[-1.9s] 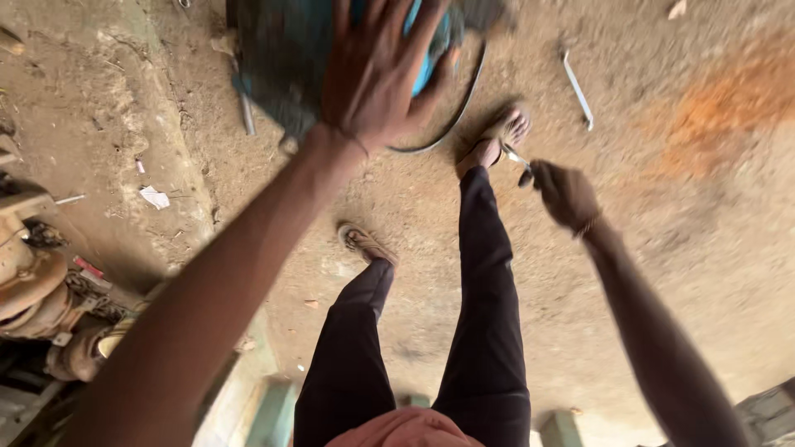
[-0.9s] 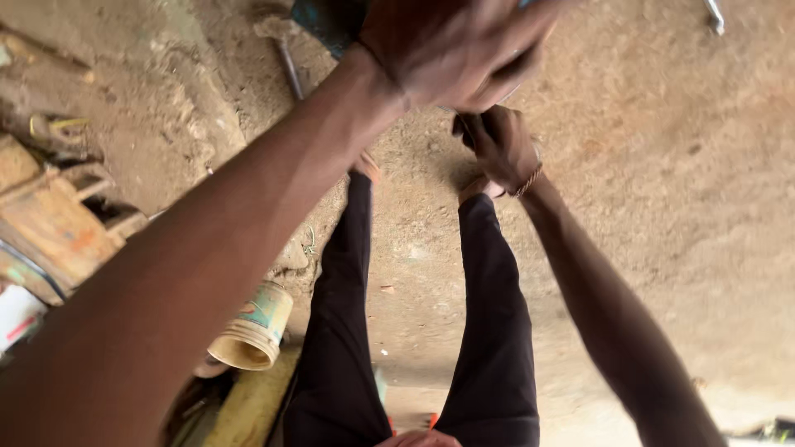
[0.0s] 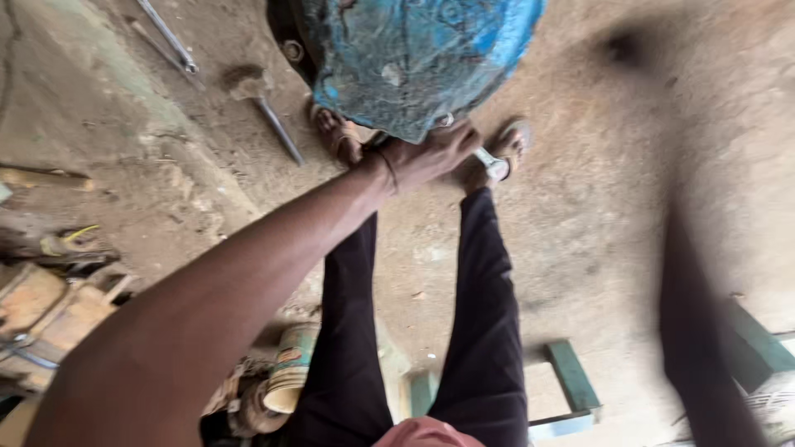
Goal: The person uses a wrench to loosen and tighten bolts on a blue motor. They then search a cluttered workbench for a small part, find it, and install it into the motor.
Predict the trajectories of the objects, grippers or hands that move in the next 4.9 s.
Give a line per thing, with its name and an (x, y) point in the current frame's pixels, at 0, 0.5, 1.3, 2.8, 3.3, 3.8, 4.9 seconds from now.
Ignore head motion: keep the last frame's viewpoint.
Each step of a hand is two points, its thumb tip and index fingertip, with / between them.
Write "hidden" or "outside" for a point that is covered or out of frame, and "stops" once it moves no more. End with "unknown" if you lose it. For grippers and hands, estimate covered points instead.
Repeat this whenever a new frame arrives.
silver wrench: (482, 155) (442, 189) hidden (203, 90) (225, 64) (202, 15) outside
left hand: (437, 146)/(459, 132) (444, 148)/(451, 136) (380, 224)/(399, 204) (427, 85)/(467, 66) (391, 55)/(371, 17) (301, 70)/(320, 54) outside
right hand: (597, 57)/(561, 72) (449, 125)/(423, 150) (487, 244)/(483, 231) (204, 104)/(193, 107) (222, 70)/(222, 73) (230, 33)/(231, 23) (253, 127)/(244, 89)

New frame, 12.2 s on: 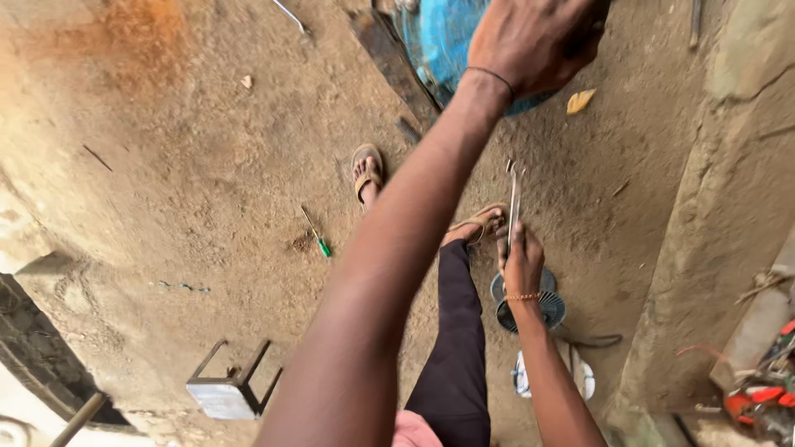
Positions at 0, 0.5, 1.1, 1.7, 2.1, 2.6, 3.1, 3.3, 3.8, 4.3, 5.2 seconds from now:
silver wrench: (513, 211) (458, 265) (344, 245) (531, 181) (591, 90) (629, 78) (568, 45) (563, 50) (591, 47) stops
short steel bolt: hidden hidden hidden (609, 43) (563, 64) (582, 55) hidden hidden hidden hidden hidden
right hand: (517, 225)/(501, 240) (457, 256)/(443, 260) (368, 243)/(348, 249) (540, 201)/(518, 209) (628, 106)/(627, 106) (601, 84)/(622, 85) (566, 79)/(580, 57) (567, 87)/(582, 54) (577, 69)/(588, 50) (569, 50)/(580, 26) (565, 67)/(580, 61)

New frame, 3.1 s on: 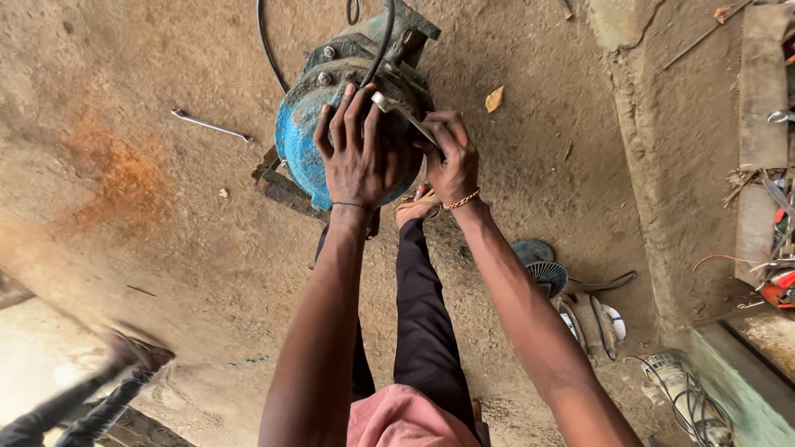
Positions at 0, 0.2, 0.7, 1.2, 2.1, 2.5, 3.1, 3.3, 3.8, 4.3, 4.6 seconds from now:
silver wrench: (412, 120) (409, 127) (434, 108) (447, 100) (447, 94) (436, 120) (439, 115) (432, 128) (439, 123) (502, 129) (557, 252)
short steel bolt: hidden hidden hidden hidden hidden hidden hidden hidden (424, 132) (462, 138) hidden
left hand: (392, 144)/(375, 103) (391, 148)/(376, 103) (395, 137)/(386, 82) (413, 129)/(389, 76) (413, 134)/(387, 81) (404, 125)/(393, 80) (419, 135)/(395, 91) (418, 137)/(393, 91) (415, 137)/(391, 93) (405, 134)/(390, 94) (388, 149)/(374, 90)
right hand: (424, 141)/(423, 127) (427, 148)/(421, 128) (434, 126)/(432, 113) (426, 107)/(425, 89) (432, 118)/(443, 106) (435, 131)/(442, 118) (437, 126)/(438, 117) (435, 129)/(434, 120) (432, 137)/(435, 120) (476, 143)/(481, 134) (542, 247)/(537, 253)

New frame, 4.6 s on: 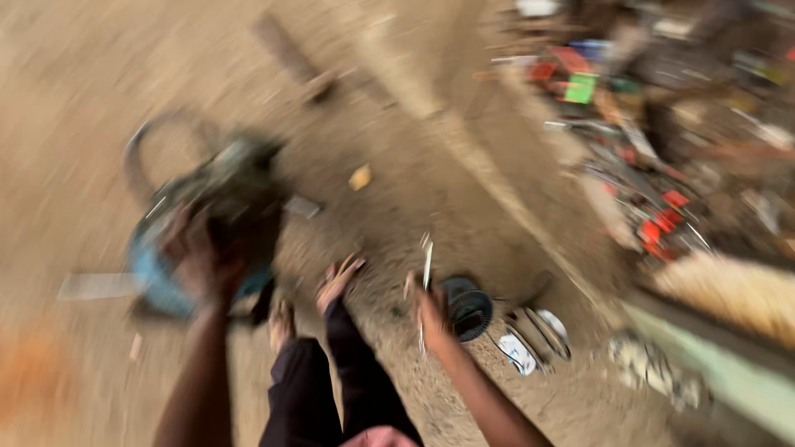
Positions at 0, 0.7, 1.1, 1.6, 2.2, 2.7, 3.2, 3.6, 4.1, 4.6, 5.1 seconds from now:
silver wrench: (426, 279) (522, 300) (642, 158) (763, 210) outside outside outside outside outside outside outside
left hand: (239, 247)/(205, 206) (386, 155)/(369, 128) (584, 155)/(572, 144) (701, 129)/(685, 134) outside outside outside outside outside outside outside
right hand: (412, 280)/(413, 287) (510, 298)/(506, 295) (645, 170)/(648, 167) (757, 218)/(752, 211) outside outside/(790, 232) outside outside outside outside/(791, 222) outside

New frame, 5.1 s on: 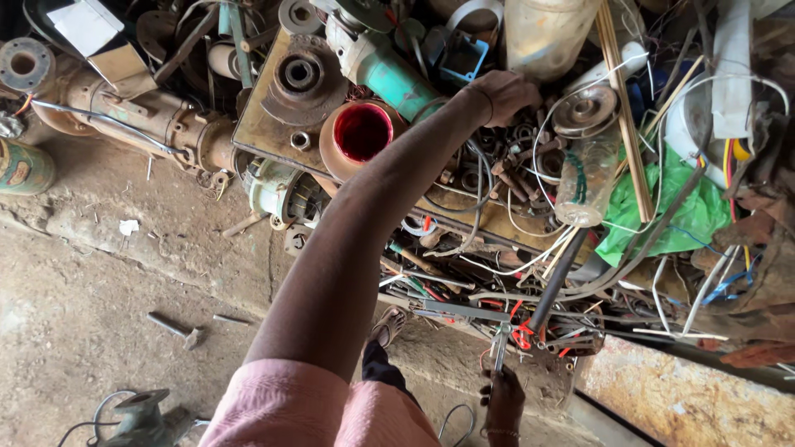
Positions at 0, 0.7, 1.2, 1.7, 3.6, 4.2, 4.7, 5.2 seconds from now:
silver wrench: (501, 353) (504, 370) (497, 358) (460, 347) (187, 105) (185, 110) (191, 102) (193, 98)
long steel bolt: hidden (502, 99) (483, 52) (491, 129) hidden hidden hidden hidden
translucent plastic jar: (547, 34) (547, 34) (547, 34) (547, 34) (742, 49) (694, 61) (667, 56) hidden
left hand: (514, 118)/(539, 103) (488, 109)/(517, 74) (476, 51)/(483, 29) (471, 117)/(478, 67) (196, 105)/(198, 105) (195, 111)/(194, 113) (196, 104)/(201, 105) (199, 101)/(177, 84)
right hand: (495, 370)/(495, 361) (497, 385)/(496, 376) (492, 374)/(491, 366) (458, 363)/(459, 356) (765, 54)/outside (736, 104)/(766, 102) (720, 94)/(743, 94) unknown

